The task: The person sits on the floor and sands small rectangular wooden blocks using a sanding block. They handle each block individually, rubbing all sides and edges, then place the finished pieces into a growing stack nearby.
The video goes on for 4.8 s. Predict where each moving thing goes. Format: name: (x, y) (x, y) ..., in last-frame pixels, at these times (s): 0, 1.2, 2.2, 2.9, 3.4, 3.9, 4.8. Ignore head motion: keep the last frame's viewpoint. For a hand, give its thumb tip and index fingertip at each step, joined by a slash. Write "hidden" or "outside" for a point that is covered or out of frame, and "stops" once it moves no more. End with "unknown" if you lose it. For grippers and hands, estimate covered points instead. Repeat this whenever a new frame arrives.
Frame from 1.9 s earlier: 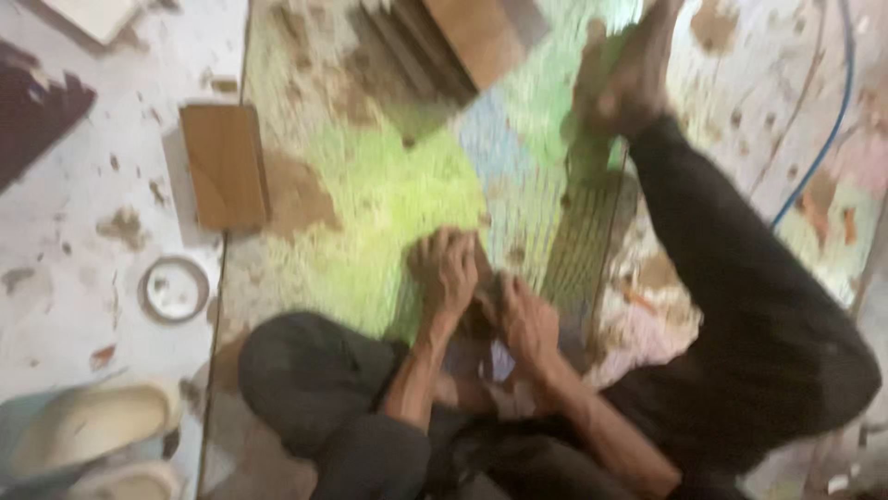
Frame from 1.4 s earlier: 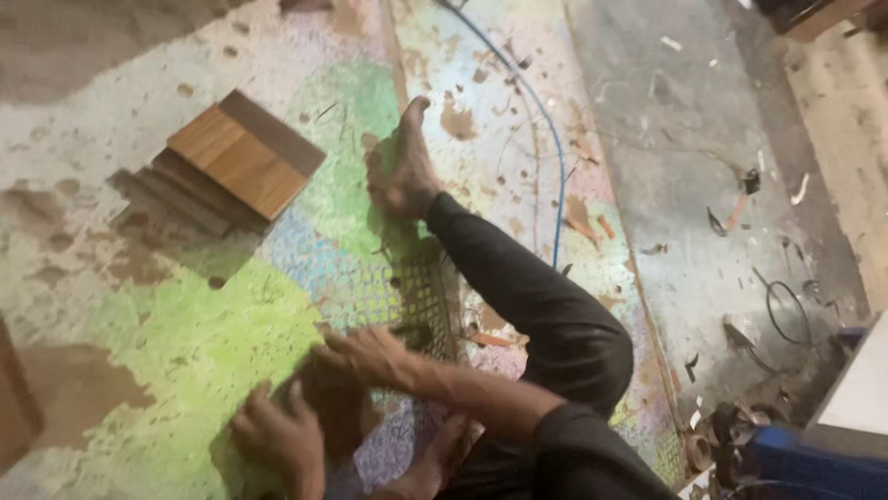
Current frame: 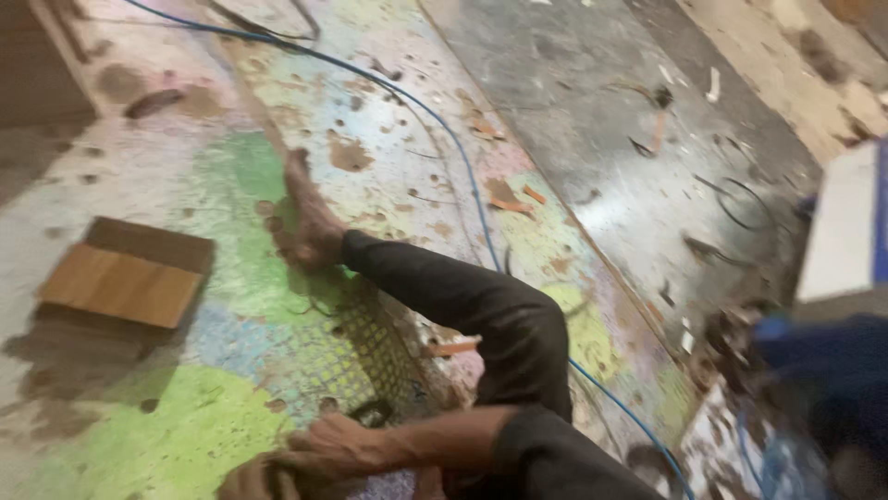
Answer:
dark brown wooden block: (302, 479) (291, 472) (289, 456) (305, 471) (266, 472) (294, 482) outside
dark flat sanding tool: (354, 419) (346, 481) (324, 430) (318, 418) (307, 369) (349, 425) (348, 426)
left hand: (276, 460)/(269, 454) (252, 433)/(248, 420) (256, 436)/(250, 416) (271, 424)/(265, 427) (298, 411)/(280, 405) (302, 421)/(276, 416) (299, 436)/(290, 425)
right hand: (299, 148)/(268, 211) (222, 194)/(221, 222) (302, 448)/(308, 412) (309, 428)/(289, 404) (303, 427)/(269, 416) (333, 441)/(332, 407) (320, 439)/(320, 414)

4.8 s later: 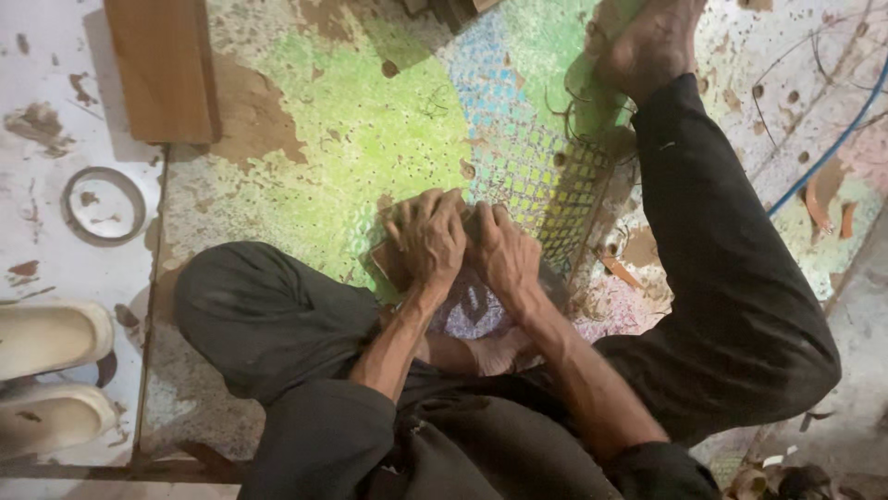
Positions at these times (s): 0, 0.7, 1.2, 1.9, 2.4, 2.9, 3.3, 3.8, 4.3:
dark brown wooden block: (413, 253) (414, 247) (421, 244) (422, 260) (444, 263) (506, 289) (510, 279) (448, 232) (435, 235)
dark flat sanding tool: (493, 243) (488, 233) (476, 242) (513, 265) (595, 269) (538, 273) (548, 273) (494, 280) (443, 193)
left hand: (453, 212)/(454, 195) (451, 210)/(453, 197) (449, 212)/(451, 201) (405, 213)/(390, 195) (444, 287)/(463, 223) (482, 267)/(482, 235) (490, 262)/(467, 244) (406, 215)/(384, 197) (402, 192)/(403, 174)
right hand: (465, 230)/(482, 212) (462, 225)/(478, 208) (455, 239)/(476, 224) (437, 266)/(462, 239) (595, 223)/(590, 205) (518, 275)/(521, 250) (545, 259)/(531, 244) (470, 288)/(508, 245) (446, 200)/(451, 171)

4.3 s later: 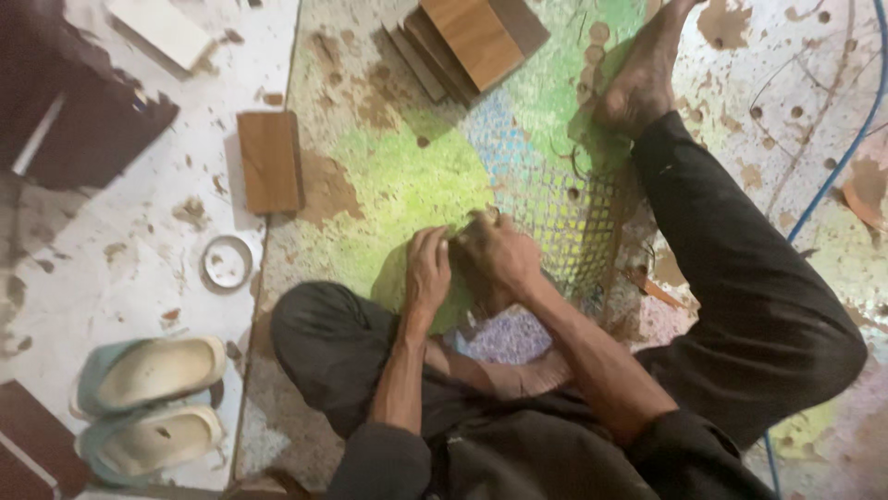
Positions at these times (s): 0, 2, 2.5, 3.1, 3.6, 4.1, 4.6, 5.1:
dark brown wooden block: (472, 271) (518, 25) stops
light brown wooden block: (269, 161) (269, 161) (197, 147) (458, 260) (476, 269) (484, 275) (486, 291) (476, 288)
dark flat sanding tool: (479, 239) (554, 321) (535, 329) (536, 318) (509, 265) (531, 242) (515, 255) (520, 262)
left hand: (443, 241)/(444, 227) (369, 200)/(353, 191) (252, 162)/(181, 164) (458, 230)/(449, 208) (472, 229)/(477, 217) (470, 238)/(475, 221) (485, 236)/(479, 244) (456, 250)/(446, 242)
right hand: (482, 245)/(485, 220) (538, 332)/(549, 297) (521, 343)/(521, 306) (511, 323)/(537, 278) (486, 267)/(509, 249) (482, 246)/(489, 222) (501, 270)/(498, 233) (491, 270)/(501, 243)

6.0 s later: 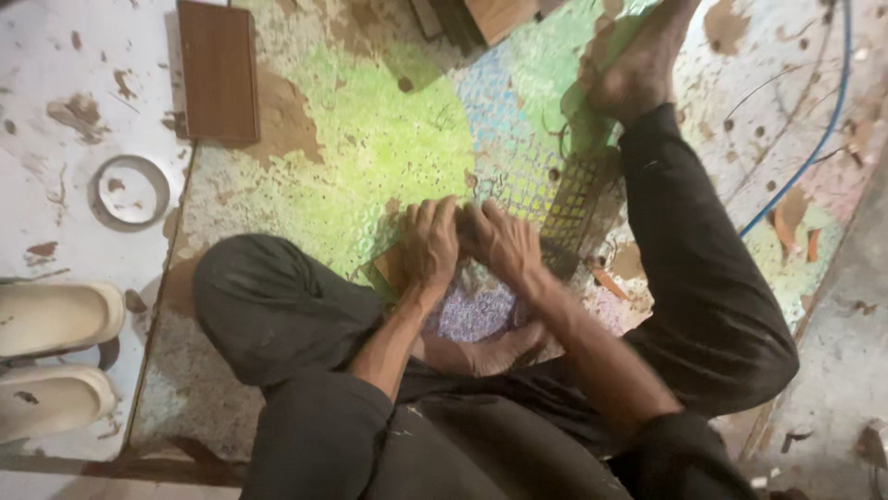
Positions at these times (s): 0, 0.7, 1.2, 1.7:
light brown wooden block: (413, 258) (407, 253) (417, 257) (447, 243)
dark flat sanding tool: (499, 239) (477, 249) (500, 240) (503, 274)
left hand: (452, 214)/(453, 197) (450, 214)/(451, 199) (437, 228)/(424, 221) (459, 196)/(438, 179)
right hand: (461, 237)/(472, 215) (455, 244)/(471, 229) (457, 237)/(464, 221) (469, 262)/(488, 240)

